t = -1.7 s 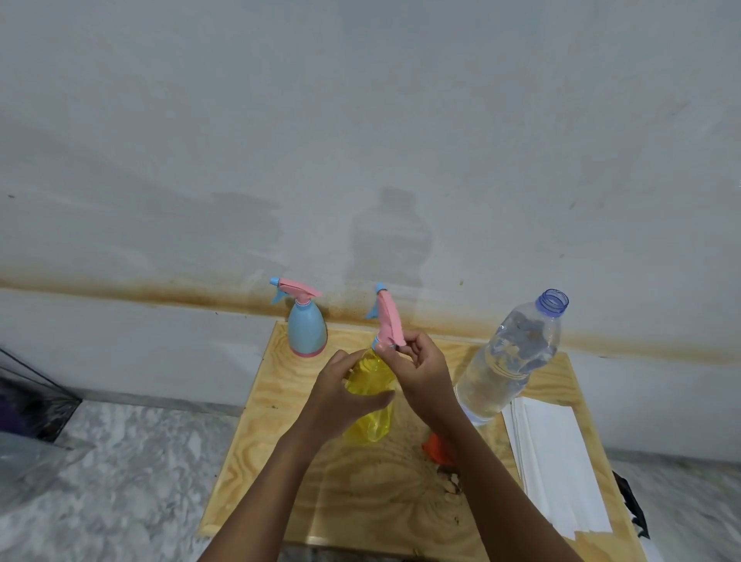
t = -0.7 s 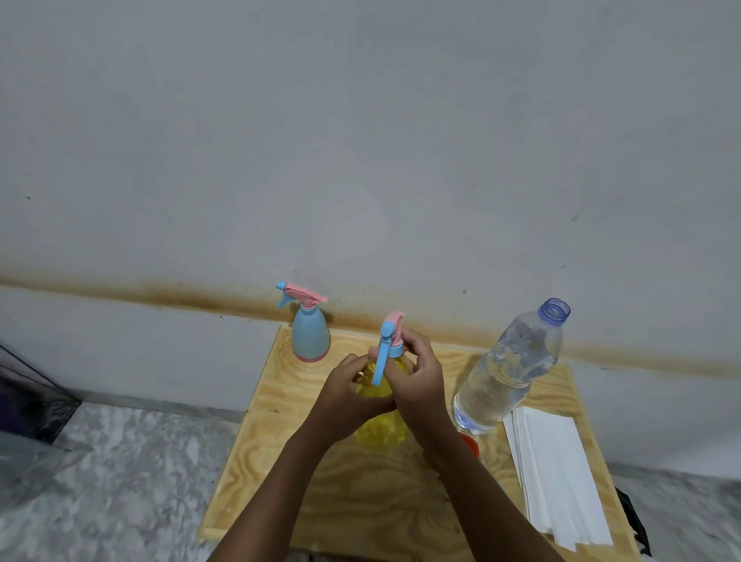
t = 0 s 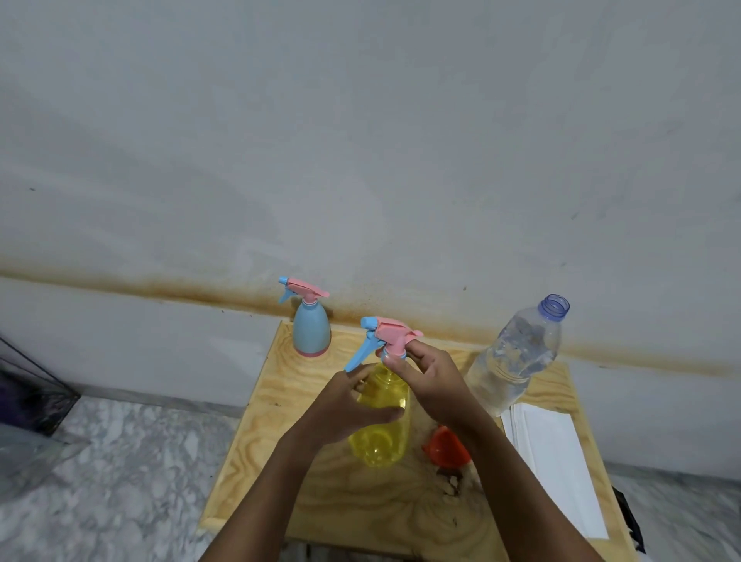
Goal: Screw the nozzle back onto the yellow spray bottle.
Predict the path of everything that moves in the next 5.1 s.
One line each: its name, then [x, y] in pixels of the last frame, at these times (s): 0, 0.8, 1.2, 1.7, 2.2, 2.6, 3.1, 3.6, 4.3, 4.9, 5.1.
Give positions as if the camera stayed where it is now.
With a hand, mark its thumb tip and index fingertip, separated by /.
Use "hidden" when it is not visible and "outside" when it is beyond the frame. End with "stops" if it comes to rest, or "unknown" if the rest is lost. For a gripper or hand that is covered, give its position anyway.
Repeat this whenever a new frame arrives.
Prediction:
yellow spray bottle: [381, 417] [387, 432] [419, 468] [406, 465] [405, 463] [410, 464] [387, 402] [365, 352] [364, 334] [364, 336] [370, 334]
pink and blue spray nozzle: [389, 334] [387, 342] [364, 379] [345, 388] [344, 383] [350, 381] [374, 333] [368, 300] [368, 291] stops
left hand: [405, 412]/[398, 377] [379, 440]/[377, 398] [322, 439]/[285, 422] [322, 438]/[284, 419] [321, 438]/[282, 417] [322, 437]/[283, 417] [393, 421]/[370, 370] [382, 360]/[358, 332] [374, 339]/[365, 320] [379, 347]/[356, 324] [391, 360]/[372, 339]
right hand: [387, 355]/[377, 343] [367, 348]/[352, 351] [346, 390]/[340, 380] [330, 399]/[326, 402] [332, 394]/[331, 398] [336, 392]/[329, 389] [352, 345]/[350, 337] [370, 326]/[378, 311] [368, 308]/[379, 300] [395, 336]/[397, 327] [431, 374]/[432, 362]

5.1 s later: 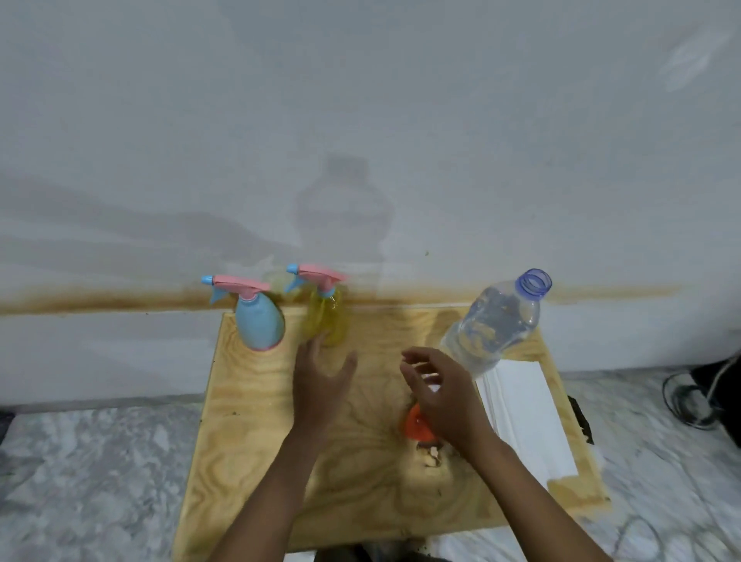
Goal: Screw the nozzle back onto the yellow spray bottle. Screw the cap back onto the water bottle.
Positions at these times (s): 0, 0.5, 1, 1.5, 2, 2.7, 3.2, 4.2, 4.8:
clear plastic water bottle: [492, 326] [492, 326] [489, 337] [489, 344] [493, 348] [493, 346] [495, 347] [504, 352] [506, 353]
blue bottle cap: hidden [480, 458] [472, 450] [550, 379] [548, 283] [542, 279] [537, 279] [525, 277] [528, 279]
left hand: [356, 354]/[331, 332] [541, 333]/[480, 271] [542, 322]/[506, 282] [541, 326]/[499, 284] [550, 324]/[500, 281] [543, 321]/[500, 280] [541, 323]/[498, 281] [541, 324]/[515, 284] [538, 324]/[520, 286]
right hand: [403, 368]/[402, 356] [485, 447]/[488, 422] [467, 450]/[467, 441] [535, 390]/[544, 362] [543, 292]/[534, 263] [535, 289]/[523, 254] [537, 287]/[522, 257] [521, 284]/[514, 257] [519, 289]/[524, 261]

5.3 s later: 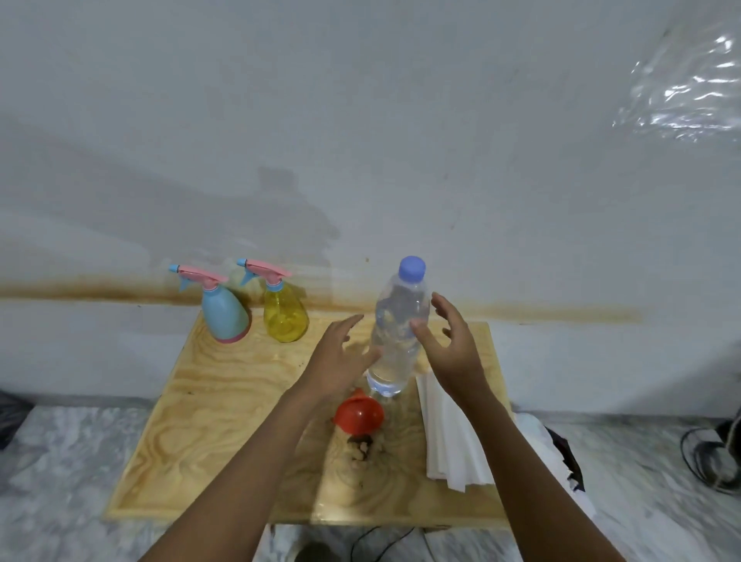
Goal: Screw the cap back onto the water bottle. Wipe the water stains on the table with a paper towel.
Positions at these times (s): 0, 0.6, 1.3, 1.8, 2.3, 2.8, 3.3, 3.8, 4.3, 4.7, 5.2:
clear plastic water bottle: [398, 331] [398, 329] [397, 330] [389, 291] [391, 281] stops
blue bottle cap: [412, 269] [410, 271] [413, 273] [399, 236] [402, 225] [400, 218] stops
red plastic funnel: [359, 415] [362, 420] [340, 379] [332, 311] [341, 330] [347, 331] [339, 328] stops
white paper towel sheet: hidden hidden hidden hidden hidden hidden hidden [460, 417] [460, 417] [463, 415] [497, 378]
left hand: [384, 348]/[363, 314] [356, 401]/[360, 393] [331, 378]/[323, 372] [324, 328]/[318, 335] [331, 347]/[328, 346] [359, 339]/[339, 322] [349, 334]/[329, 318] [402, 430]/[385, 402] [414, 450]/[394, 414] stops
right hand: [411, 318]/[430, 295] [390, 346]/[409, 305] [379, 339]/[412, 309] [370, 294]/[402, 270] [369, 283]/[402, 262] [369, 279]/[401, 260] [366, 283]/[402, 256] [454, 410]/[456, 404] [447, 454]/[460, 448] [464, 440]/[464, 444] [502, 399]/[496, 386]

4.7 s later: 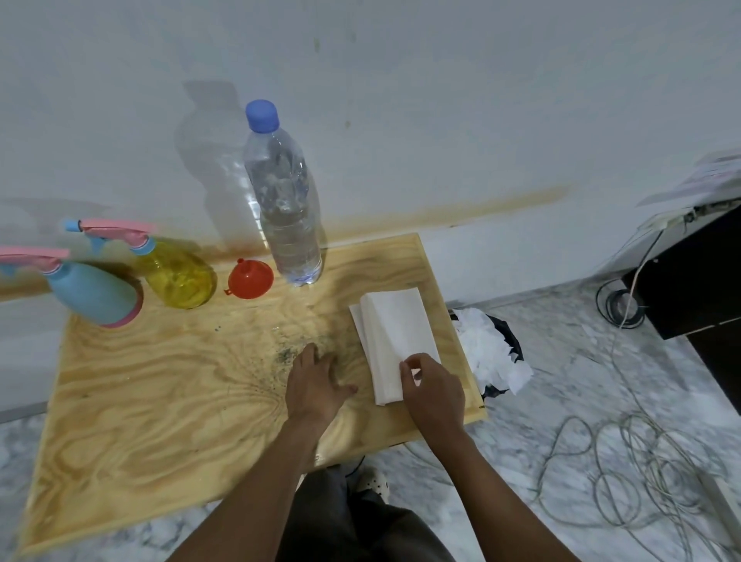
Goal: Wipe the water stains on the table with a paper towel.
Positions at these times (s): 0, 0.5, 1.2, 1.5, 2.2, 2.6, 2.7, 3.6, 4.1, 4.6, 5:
white paper towel sheet: [402, 336] [427, 293] [427, 275] [430, 264] [282, 331] [189, 403] [169, 403] [174, 347] [125, 371] [120, 384] [113, 351]
left hand: [358, 383]/[333, 352] [358, 384]/[334, 352] [359, 382]/[334, 350] [357, 385]/[334, 354] [256, 335]/[257, 321] [127, 386]/[150, 387] [84, 396]/[106, 394] [109, 426]/[53, 395] stops
right hand: [404, 362]/[405, 365] [434, 316]/[426, 303] [456, 257]/[445, 243] [433, 258]/[434, 242] [286, 343]/[290, 331] [162, 380]/[151, 379] [135, 380]/[127, 376] [178, 405]/[157, 370] [103, 391]/[105, 359] [110, 422]/[106, 419] [103, 373]/[74, 361]

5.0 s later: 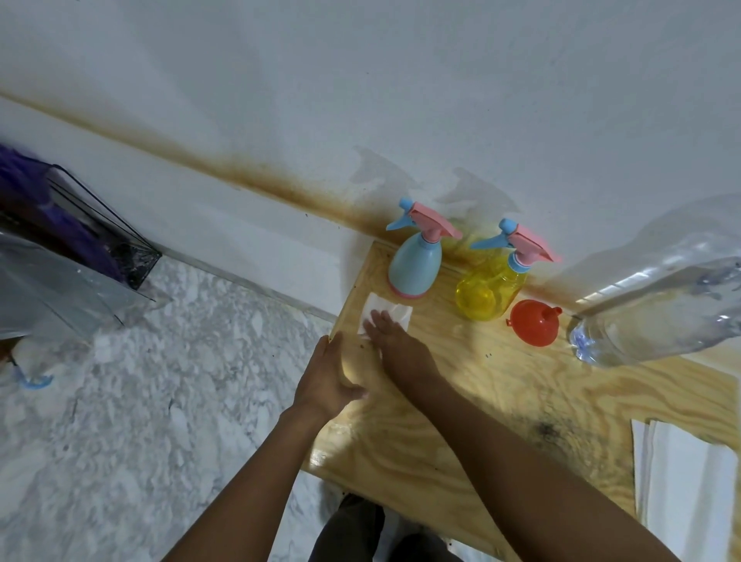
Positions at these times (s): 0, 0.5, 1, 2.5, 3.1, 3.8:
white paper towel sheet: [386, 315] [384, 353] [407, 339] outside outside outside
left hand: [370, 389]/[339, 329] [372, 387]/[342, 330] [371, 390]/[337, 329] [740, 555]/[712, 496] [737, 553]/[704, 488] [723, 544]/[695, 475]
right hand: [384, 337]/[365, 310] [380, 390]/[366, 371] [402, 362]/[387, 332] outside outside outside

